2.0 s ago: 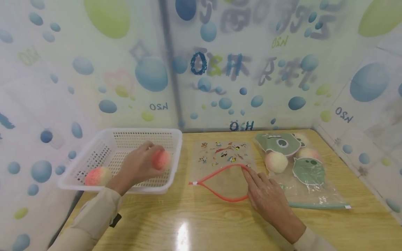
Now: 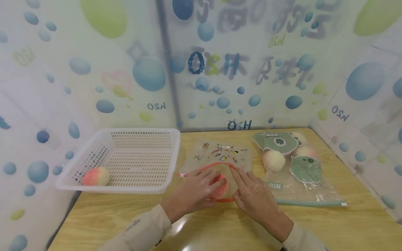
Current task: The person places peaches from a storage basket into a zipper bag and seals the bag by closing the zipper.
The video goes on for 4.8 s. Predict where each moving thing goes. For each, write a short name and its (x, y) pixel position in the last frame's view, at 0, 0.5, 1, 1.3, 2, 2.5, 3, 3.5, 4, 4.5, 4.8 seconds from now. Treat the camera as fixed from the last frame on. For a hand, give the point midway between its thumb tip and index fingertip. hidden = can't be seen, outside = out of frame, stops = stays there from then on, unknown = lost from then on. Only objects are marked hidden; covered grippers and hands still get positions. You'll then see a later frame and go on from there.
pink and cream peach: (217, 186) (226, 161) (208, 151) stops
pink and cream peach: (97, 178) (97, 178) (97, 178) (97, 178) (97, 178) (97, 178) (98, 177) (99, 177) (103, 175) (111, 168) (118, 167)
left hand: (216, 189) (209, 186) (196, 181) (188, 178) (142, 163) (103, 166) (96, 173) (97, 178) (101, 177) (114, 170) (119, 168)
right hand: (231, 179) (233, 176) (235, 172) (236, 173) (238, 175) stops

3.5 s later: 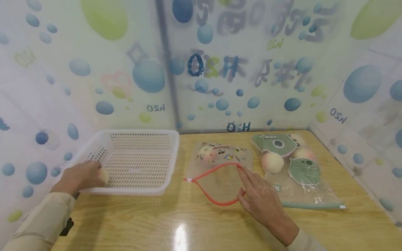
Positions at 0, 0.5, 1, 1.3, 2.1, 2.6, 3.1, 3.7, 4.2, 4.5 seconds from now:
pink and cream peach: (97, 178) (101, 176) (110, 170) (116, 168) (134, 169) (151, 174) (163, 179) (165, 180) (175, 182) (179, 182)
left hand: (96, 179) (99, 179) (112, 172) (118, 170) (133, 169) (149, 174) (159, 180) (162, 180) (172, 184) (176, 184)

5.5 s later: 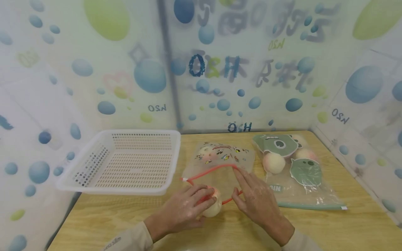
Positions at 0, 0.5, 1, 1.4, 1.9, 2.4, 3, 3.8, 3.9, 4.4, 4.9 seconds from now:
pink and cream peach: (207, 153) (207, 153) (207, 153) (207, 153) (207, 153) (207, 153) (217, 153) (213, 157) (213, 158) (216, 160) (215, 163)
pink and cream peach: (209, 202) (210, 193) (222, 178) (230, 165) (240, 155) (241, 156) (240, 157) (234, 159) stops
clear cartoon-print bag with red zipper: (219, 171) (218, 171) (220, 171) (221, 171) (222, 170) (224, 170) (225, 168) (226, 171) (226, 172) stops
left hand: (206, 207) (209, 201) (207, 199) (201, 197) (195, 188) (189, 178) (185, 174) (189, 181) (190, 182) (193, 184) (194, 186)
right hand: (232, 179) (230, 181) (233, 181) (234, 180) (236, 178) (239, 176) (251, 170) (253, 172) (248, 175) (201, 183) (196, 185)

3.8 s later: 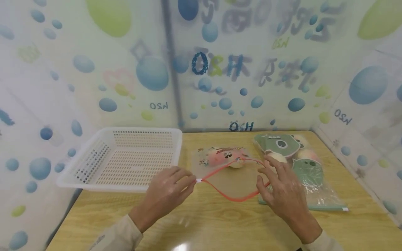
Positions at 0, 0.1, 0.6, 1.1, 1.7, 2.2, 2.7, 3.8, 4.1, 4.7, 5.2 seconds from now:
left hand: (191, 180) (192, 181) (195, 183) (196, 186) (198, 188) (197, 189) (201, 187) (202, 186) (199, 187) (199, 190) (203, 189)
right hand: (256, 172) (251, 175) (204, 182) (198, 184) (202, 185) (206, 186) (205, 187) (208, 187) (210, 187) (213, 187) (215, 187)

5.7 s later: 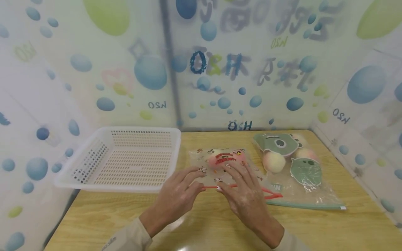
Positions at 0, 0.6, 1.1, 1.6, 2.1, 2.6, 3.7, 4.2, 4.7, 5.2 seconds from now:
left hand: (199, 186) (200, 187) (198, 188) (196, 188) (198, 187) (201, 189) (195, 189) (193, 188) stops
right hand: (215, 186) (218, 186) (221, 188) (220, 190) (221, 190) (221, 191) (230, 193) (234, 192) (238, 193) (243, 193)

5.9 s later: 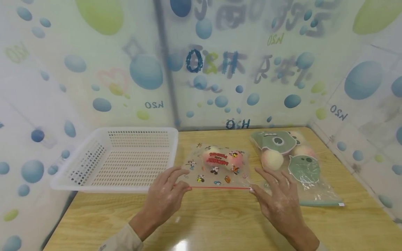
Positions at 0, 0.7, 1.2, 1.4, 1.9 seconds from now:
clear cartoon-print bag with red zipper: (218, 169) (218, 176) (217, 186) (217, 185) (217, 174)
left hand: (185, 187) (189, 207) (202, 223) (203, 222) (203, 209)
right hand: (249, 189) (252, 207) (231, 207) (230, 207) (229, 195)

